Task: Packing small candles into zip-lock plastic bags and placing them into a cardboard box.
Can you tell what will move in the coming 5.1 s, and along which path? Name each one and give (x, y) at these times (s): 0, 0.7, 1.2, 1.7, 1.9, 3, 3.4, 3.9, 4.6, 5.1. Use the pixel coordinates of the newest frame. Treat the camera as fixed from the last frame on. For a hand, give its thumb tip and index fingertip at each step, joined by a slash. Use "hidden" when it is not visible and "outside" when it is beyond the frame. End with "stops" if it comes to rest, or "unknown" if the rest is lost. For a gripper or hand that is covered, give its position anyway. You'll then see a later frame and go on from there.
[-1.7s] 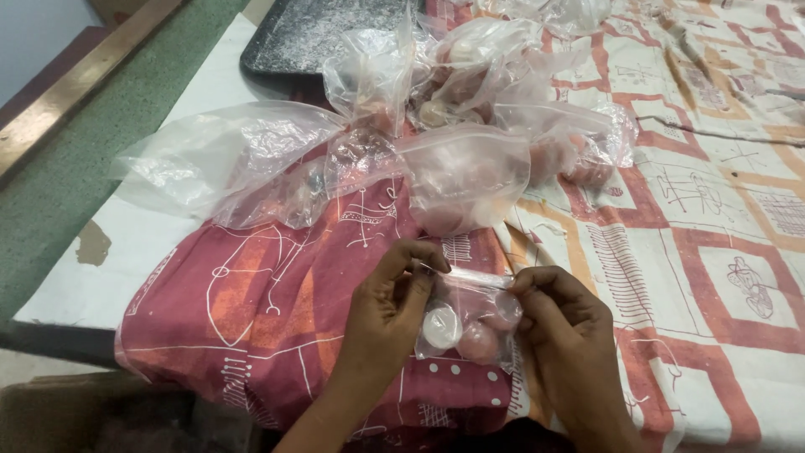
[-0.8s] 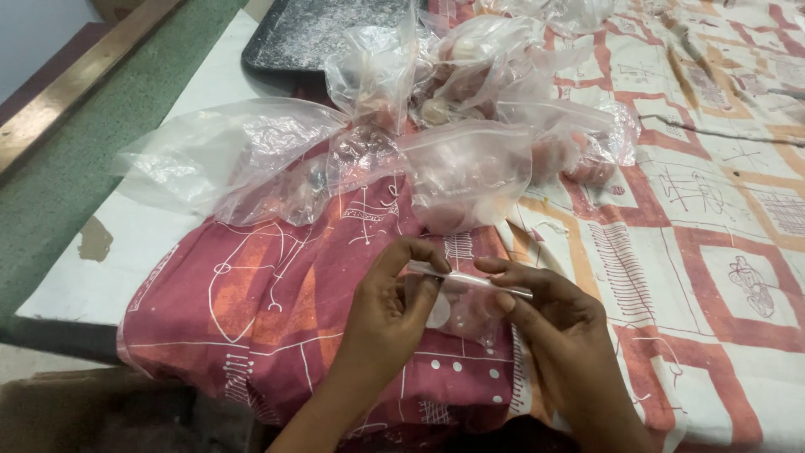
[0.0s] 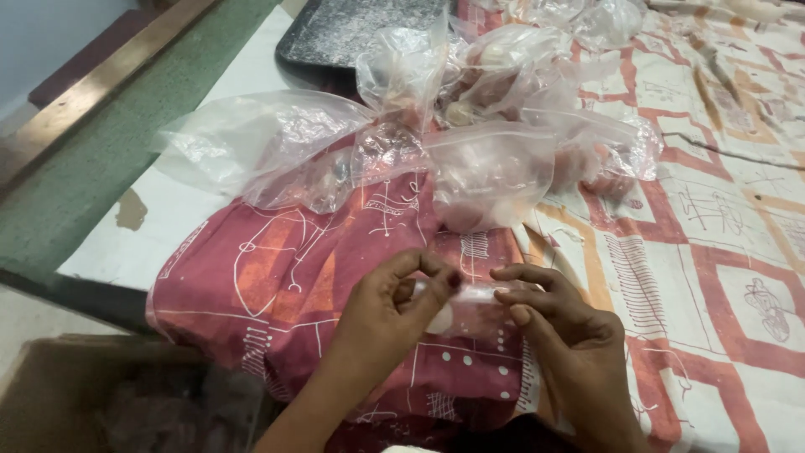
small zip-lock bag of candles: (465, 311) (352, 377) outside outside outside hidden hidden hidden hidden hidden
zip-lock bag of pink and white candles: (488, 176) (488, 176) (488, 176) (488, 176) (488, 176) (488, 176) (466, 215) (492, 250) (501, 221) (496, 227)
left hand: (450, 287)/(453, 288) (309, 377)/(335, 345) outside/(172, 381) outside outside (177, 387)/(195, 364) (399, 378)/(412, 330) (446, 202)/(448, 180) (465, 171)/(458, 163) (448, 182)/(451, 162)
right hand: (513, 312)/(500, 293) (402, 347)/(394, 331) (186, 440)/(142, 446) (183, 412)/(120, 442) (192, 388)/(116, 408) (475, 194)/(484, 123) (520, 229)/(522, 193) (543, 201)/(528, 173) (558, 169)/(571, 130) (639, 160)/(750, 118)

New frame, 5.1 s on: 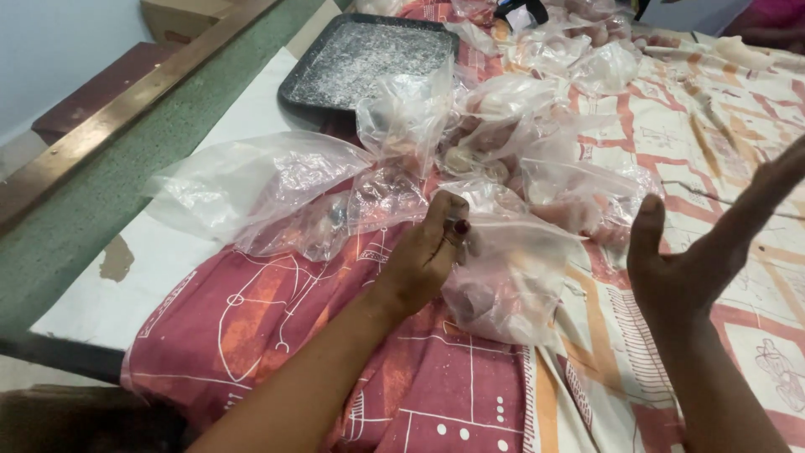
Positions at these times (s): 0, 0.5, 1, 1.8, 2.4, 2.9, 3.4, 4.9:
zip-lock bag of pink and white candles: (509, 283) (507, 283) (511, 287) (507, 283) (529, 277) (546, 273) (521, 301) (529, 287)
left hand: (460, 235)/(464, 215) (458, 225)/(463, 207) (476, 233)/(476, 217) (470, 239)/(462, 219) (12, 411)/(2, 371) outside (410, 402)/(404, 374) (535, 238)/(537, 224)
right hand: (660, 223)/(782, 193) (571, 252)/(550, 210) (579, 257)/(559, 243) (555, 254)/(555, 227) unknown

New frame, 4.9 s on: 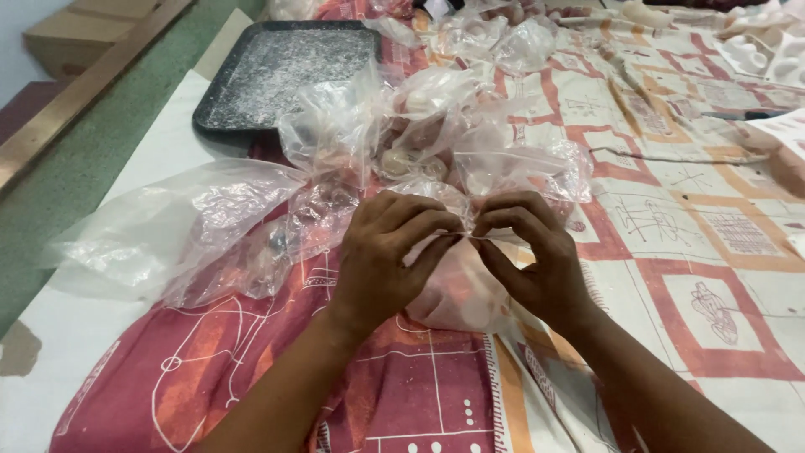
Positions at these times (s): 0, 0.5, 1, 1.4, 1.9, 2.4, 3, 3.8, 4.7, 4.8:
zip-lock bag of pink and white candles: (459, 287) (477, 256) (430, 323) (428, 401) (504, 401) (469, 387) (469, 380) (460, 362) (461, 375) (459, 376)
right hand: (476, 243)/(484, 226) (507, 208)/(520, 198) (454, 268)/(466, 257) (480, 341)/(484, 319) (580, 338)/(585, 319) (537, 349)/(531, 330) (572, 345)/(533, 336) (526, 333)/(517, 327) (504, 344)/(501, 302) (503, 345)/(502, 299)

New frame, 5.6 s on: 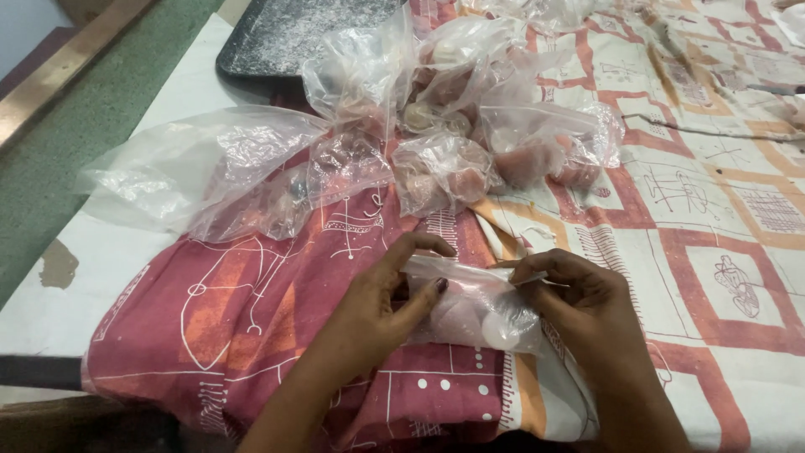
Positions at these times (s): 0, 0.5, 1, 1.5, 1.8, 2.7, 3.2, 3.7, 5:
zip-lock bag of pink and white candles: (475, 308) (487, 311) (507, 319) (468, 335) (469, 364) (232, 338) outside outside hidden
crinkled zip-lock bag of pink candles: (441, 172) (441, 172) (441, 172) (441, 172) (441, 172) (441, 172) hidden hidden (450, 195)
left hand: (437, 291)/(441, 255) (469, 314)/(452, 286) (488, 342)/(483, 281) (441, 323)/(449, 322) (439, 328)/(446, 305) (253, 400)/(209, 332) outside outside outside
right hand: (522, 290)/(516, 278) (524, 291)/(515, 296) (547, 295)/(539, 294) (510, 307)/(502, 269) (487, 300)/(486, 281) (279, 342)/(272, 324) outside outside (467, 227)/(449, 169)

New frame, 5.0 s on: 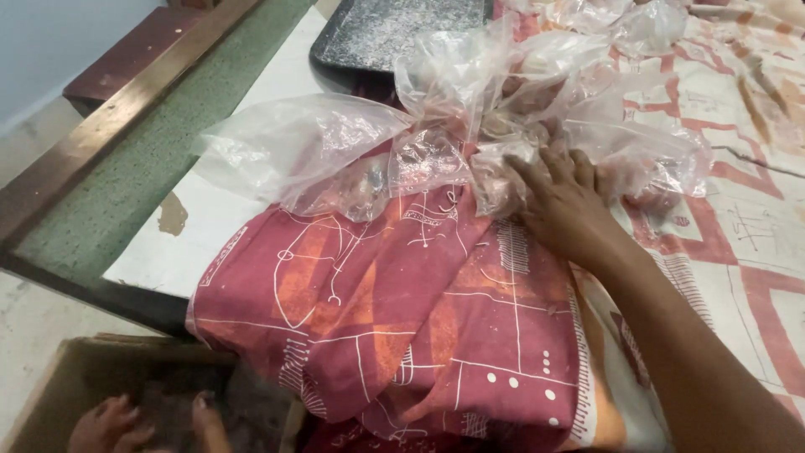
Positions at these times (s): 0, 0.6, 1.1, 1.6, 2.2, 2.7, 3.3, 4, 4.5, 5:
crinkled zip-lock bag of pink candles: (509, 179) (515, 185) (545, 182) (524, 189) (501, 186) (500, 190) (505, 186) stops
left hand: (208, 395)/(164, 405) (531, 231)/(507, 135) (506, 179)/(497, 143) (487, 167)/(503, 162) (454, 144)/(466, 130) (466, 153)/(466, 137) (470, 142)/(468, 132) (487, 147)/(481, 140) (487, 142)/(478, 137) (498, 144)/(494, 131)
right hand: (521, 211)/(511, 155) (525, 217)/(535, 201) (563, 160)/(575, 145) (564, 151)/(554, 136) (550, 152)/(542, 138) (547, 157)/(536, 151) (541, 157)/(542, 151) (559, 148)/(551, 145) (524, 160)/(538, 132) (529, 152)/(537, 139)

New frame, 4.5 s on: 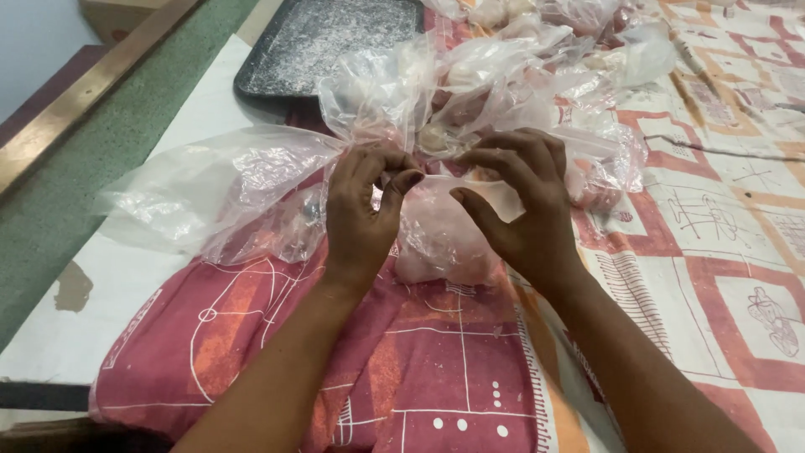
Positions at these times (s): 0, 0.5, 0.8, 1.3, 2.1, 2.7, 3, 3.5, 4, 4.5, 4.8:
left hand: (419, 174)/(409, 169) (428, 178)/(420, 166) (425, 183)/(430, 164) (434, 190)/(438, 169) (411, 164)/(386, 153) (411, 171)/(397, 159) (440, 195)/(433, 170) (440, 194)/(438, 176) (423, 187)/(425, 172) (425, 186)/(434, 183) (433, 187)/(436, 182)
right hand: (459, 192)/(468, 162) (463, 182)/(467, 170) (454, 189)/(457, 172) (455, 190)/(458, 174) (466, 181)/(477, 175) (469, 180)/(480, 173) (466, 190)/(470, 184) (464, 197)/(481, 195) (454, 197)/(468, 183) (447, 207)/(461, 199) (451, 207)/(471, 200)

